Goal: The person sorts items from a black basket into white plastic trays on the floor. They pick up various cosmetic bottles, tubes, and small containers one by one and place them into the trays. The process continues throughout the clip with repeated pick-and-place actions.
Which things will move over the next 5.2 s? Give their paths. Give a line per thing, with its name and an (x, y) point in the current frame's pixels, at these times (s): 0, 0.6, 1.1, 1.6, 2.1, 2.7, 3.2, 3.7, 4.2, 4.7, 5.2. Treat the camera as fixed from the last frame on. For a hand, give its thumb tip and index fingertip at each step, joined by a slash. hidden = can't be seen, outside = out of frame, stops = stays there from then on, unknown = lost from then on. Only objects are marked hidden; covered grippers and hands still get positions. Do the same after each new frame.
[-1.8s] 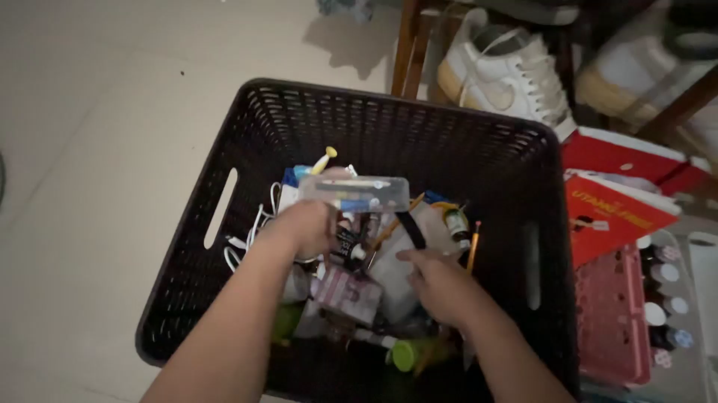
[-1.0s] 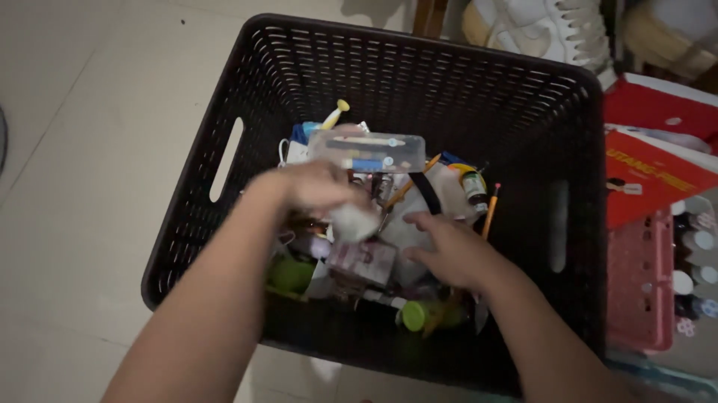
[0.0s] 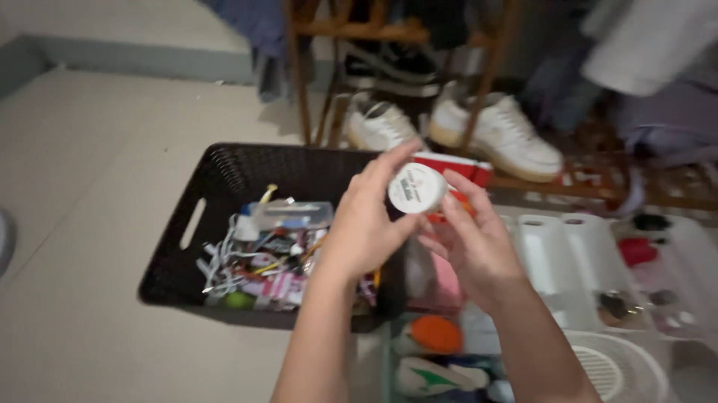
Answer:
small round white jar: (416, 188) (540, 221) (547, 232) (651, 256) (637, 301) (543, 304) (510, 319) (553, 308) stops
tiny clear bottle: hidden hidden hidden hidden (557, 289) (539, 267) (542, 271) (544, 275) (547, 278) (549, 281) (551, 284)
frosted pouch with white packets: (333, 263) (333, 263) (333, 263) (333, 263) (333, 263) (333, 263) (333, 263) (333, 263) (333, 263) (333, 263) (349, 272)
left hand: (423, 219)/(408, 143) (535, 255)/(509, 184) (560, 267)/(520, 215) (659, 288)/(648, 227) (561, 311)/(571, 282) (535, 270)/(546, 262) (531, 279)/(535, 280) (539, 286)/(555, 272) (513, 238)/(523, 215) (306, 222)/(307, 206) (338, 266)/(337, 262)
right hand: (450, 201)/(446, 177) (566, 222)/(546, 190) (560, 234)/(547, 210) (646, 264)/(642, 239) (613, 304)/(635, 290) (529, 310)/(544, 297) (520, 325)/(522, 322) (551, 303)/(553, 296) (577, 250)/(580, 233) (380, 229)/(375, 216) (370, 246)/(362, 236)

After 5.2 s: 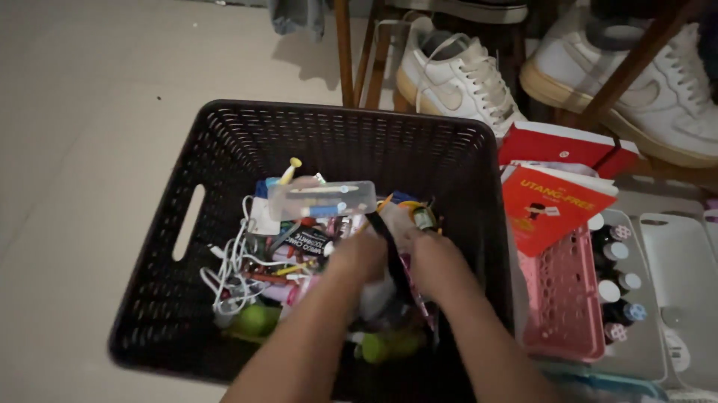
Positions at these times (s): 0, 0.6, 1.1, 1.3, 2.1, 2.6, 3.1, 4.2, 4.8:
frosted pouch with white packets: (387, 274) (386, 262) (342, 255) (358, 226) (496, 302) (627, 306) (698, 296) (512, 266) (528, 264)
black wristwatch: (389, 246) (388, 223) (380, 227) (377, 228) (364, 232) stops
left hand: (372, 265)/(370, 258) (379, 243)/(375, 235) (316, 263)/(340, 238) (323, 253)/(353, 224) (448, 222)/(413, 139) (634, 192)/(573, 168) outside/(717, 167) (519, 228)/(507, 211) (538, 234)/(520, 193)
right hand: (421, 252)/(409, 234) (410, 233)/(413, 211) (436, 227)/(453, 212) (419, 243)/(397, 240) (540, 299)/(499, 284) (650, 296)/(594, 280) (682, 280)/(640, 267) (513, 299)/(505, 248) (533, 285)/(517, 234)

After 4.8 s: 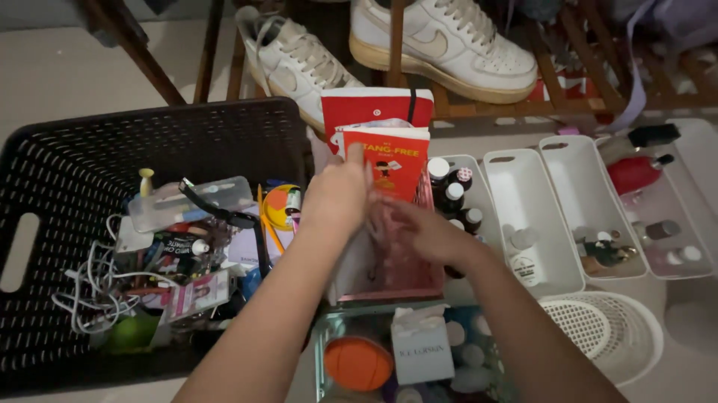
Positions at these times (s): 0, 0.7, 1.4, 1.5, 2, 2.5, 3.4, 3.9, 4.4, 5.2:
frosted pouch with white packets: (375, 218) (408, 199) stops
beige cosmetic bottle with black cap: hidden hidden hidden (214, 238) (203, 243) (187, 250) (352, 161) (633, 180) (643, 201) (573, 215)
left hand: (374, 190)/(354, 156) (144, 198)/(130, 183) (207, 256)/(194, 242) (216, 276)/(216, 256) (213, 267)/(222, 259) (169, 265)/(192, 231) (331, 175)/(341, 76) (647, 181)/(628, 136) (638, 204)/(633, 173) (571, 218)/(572, 201)
right hand: (398, 237)/(380, 195) (246, 202)/(231, 183) (256, 263)/(252, 243) (254, 264)/(253, 244) (254, 264)/(252, 242) (232, 259)/(227, 204) (371, 202)/(375, 152) (611, 220)/(614, 176) (622, 237)/(628, 209) (581, 262)/(593, 224)

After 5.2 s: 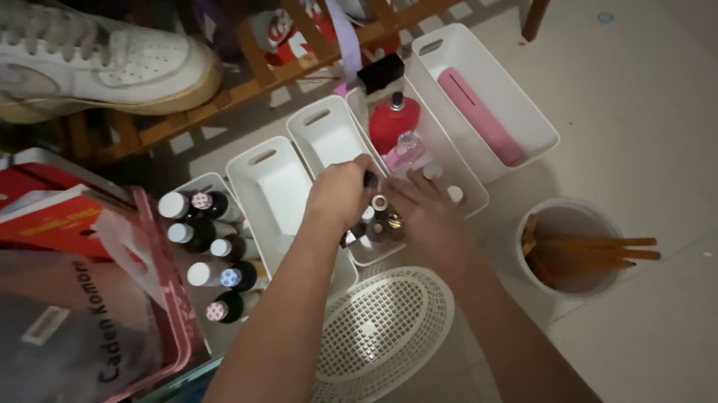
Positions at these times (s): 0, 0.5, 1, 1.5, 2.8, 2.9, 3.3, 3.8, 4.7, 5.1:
clear plastic pen case: outside outside outside outside outside outside outside (9, 345) stops
left hand: (370, 189)/(367, 168) (354, 191)/(353, 154) (2, 282)/outside outside outside outside (18, 380)/(17, 319) outside outside outside
right hand: (390, 236)/(383, 191) (404, 212)/(380, 184) (165, 260)/(122, 227) outside outside outside outside outside outside outside

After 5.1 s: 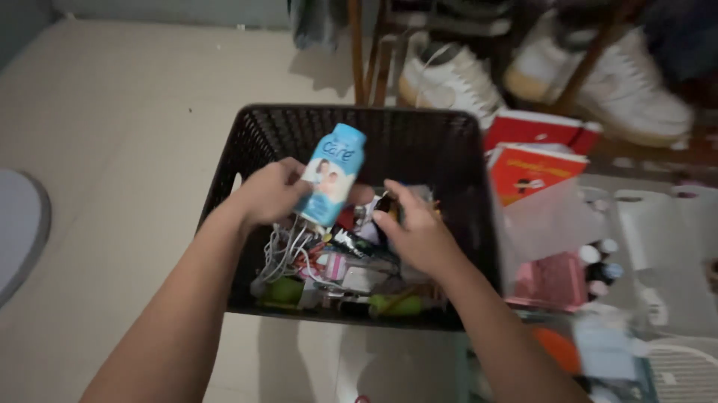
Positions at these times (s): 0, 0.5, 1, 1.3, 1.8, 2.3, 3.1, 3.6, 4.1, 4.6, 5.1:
blue baby powder bottle: (332, 176) (635, 176) outside outside outside (699, 218) outside (705, 214) (707, 208) stops
left hand: (308, 189)/(303, 182) (549, 189)/(536, 168) outside outside outside (655, 230)/(667, 195) outside (687, 230)/(694, 192) outside (488, 155)/(481, 116) (316, 198)/(313, 179)
right hand: (379, 216)/(390, 181) (595, 207)/(594, 169) outside outside (687, 272)/(691, 238) (659, 255)/(660, 232) (716, 251)/(704, 235) (700, 268)/(692, 243) outside (573, 162)/(557, 137) (383, 232)/(373, 219)

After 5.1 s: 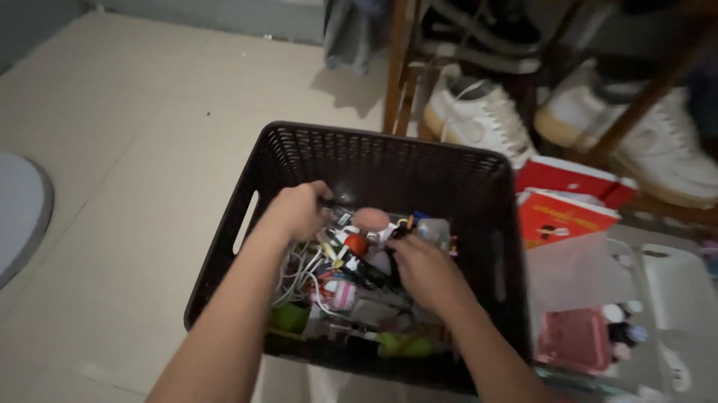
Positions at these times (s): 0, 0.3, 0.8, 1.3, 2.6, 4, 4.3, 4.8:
black charcoal toothpaste tube: (368, 272) (368, 272) (368, 272) (395, 261) (653, 240) outside outside outside
left hand: (329, 216)/(326, 195) (341, 231)/(342, 226) (367, 283)/(366, 281) (382, 265)/(400, 248) (590, 254)/(542, 221) outside (705, 270)/(694, 262) (683, 271)/(678, 256)
right hand: (399, 259)/(388, 244) (400, 274)/(392, 256) (407, 287)/(399, 266) (418, 284)/(408, 271) (623, 182)/(562, 173) outside outside (704, 317)/(702, 290)

